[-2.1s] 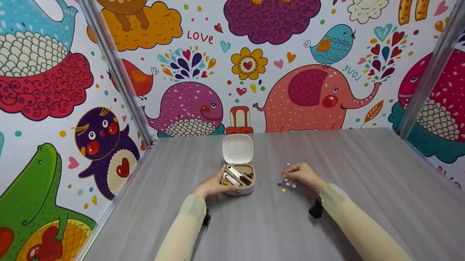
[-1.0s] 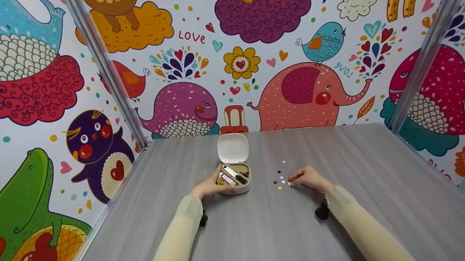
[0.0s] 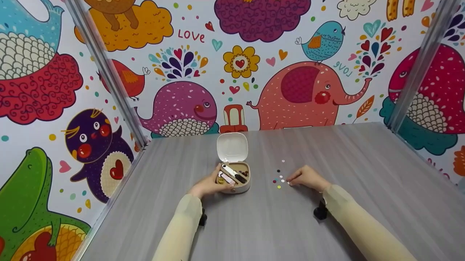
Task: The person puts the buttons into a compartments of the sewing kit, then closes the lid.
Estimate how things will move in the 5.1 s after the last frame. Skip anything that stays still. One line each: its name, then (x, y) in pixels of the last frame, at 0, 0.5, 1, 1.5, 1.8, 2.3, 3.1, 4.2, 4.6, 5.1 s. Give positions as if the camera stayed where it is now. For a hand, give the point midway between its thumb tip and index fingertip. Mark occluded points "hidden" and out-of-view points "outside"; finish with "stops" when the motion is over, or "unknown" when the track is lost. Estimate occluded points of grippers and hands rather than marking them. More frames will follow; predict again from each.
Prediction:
white button: (288, 183) (290, 183) (289, 182) (289, 171) (289, 168) (284, 167) (269, 171) (247, 169) stops
right hand: (288, 186) (290, 187) (290, 184) (289, 175) (289, 171) (285, 170) (269, 174) (248, 171) (245, 171) (243, 172)

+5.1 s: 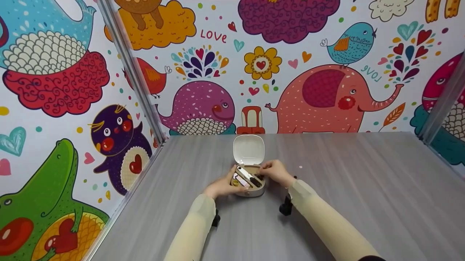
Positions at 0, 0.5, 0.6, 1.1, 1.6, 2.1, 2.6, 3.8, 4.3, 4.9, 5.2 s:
pink button: (301, 167) (301, 167) (301, 167) (301, 167) (301, 167) (301, 167) (301, 169) (303, 176) (304, 174) (305, 164) (302, 163)
right hand: (258, 175) (257, 176) (258, 175) (278, 168) (295, 167) (301, 171) (301, 176) (304, 180) (306, 179) (307, 169) (304, 168)

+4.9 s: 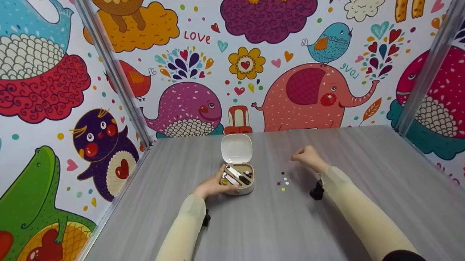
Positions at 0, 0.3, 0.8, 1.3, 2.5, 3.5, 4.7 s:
pink button: (291, 159) (289, 159) (279, 164) (263, 167) (252, 167) (249, 169) hidden
right hand: (293, 165) (291, 164) (281, 170) (265, 171) (251, 173) (249, 173) (283, 176)

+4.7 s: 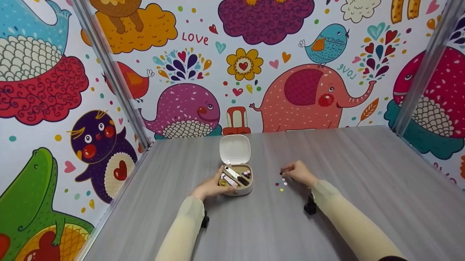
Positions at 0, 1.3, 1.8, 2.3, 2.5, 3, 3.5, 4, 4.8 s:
dark brown button: (281, 173) (282, 173) (285, 169) (286, 168) (285, 169) (281, 167) (271, 163) (257, 164) (243, 168)
right hand: (282, 176) (283, 176) (285, 172) (285, 171) (285, 171) (281, 169) (271, 165) (256, 166) (243, 171)

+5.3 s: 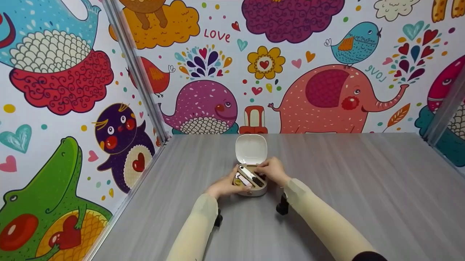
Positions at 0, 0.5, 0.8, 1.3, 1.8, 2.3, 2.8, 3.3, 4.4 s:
small pale pink button: (300, 184) (300, 184) (300, 184) (300, 184) (300, 184) (300, 184) (299, 183) (301, 183) (299, 165)
right hand: (256, 173) (255, 174) (256, 173) (275, 169) (296, 179) (298, 185) (299, 187) (301, 186) (299, 168)

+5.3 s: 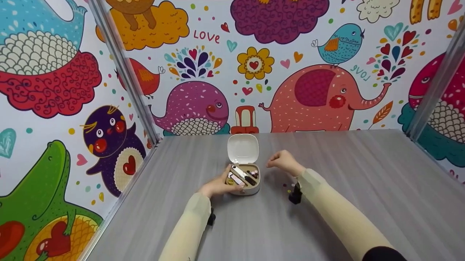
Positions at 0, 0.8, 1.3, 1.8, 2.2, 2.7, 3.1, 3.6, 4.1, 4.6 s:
small pale pink button: (267, 166) (251, 169) (250, 170) (250, 170) hidden hidden hidden hidden hidden hidden
right hand: (267, 169) (252, 172) (251, 173) (251, 173) (257, 171) (282, 174) (292, 183) (292, 187) stops

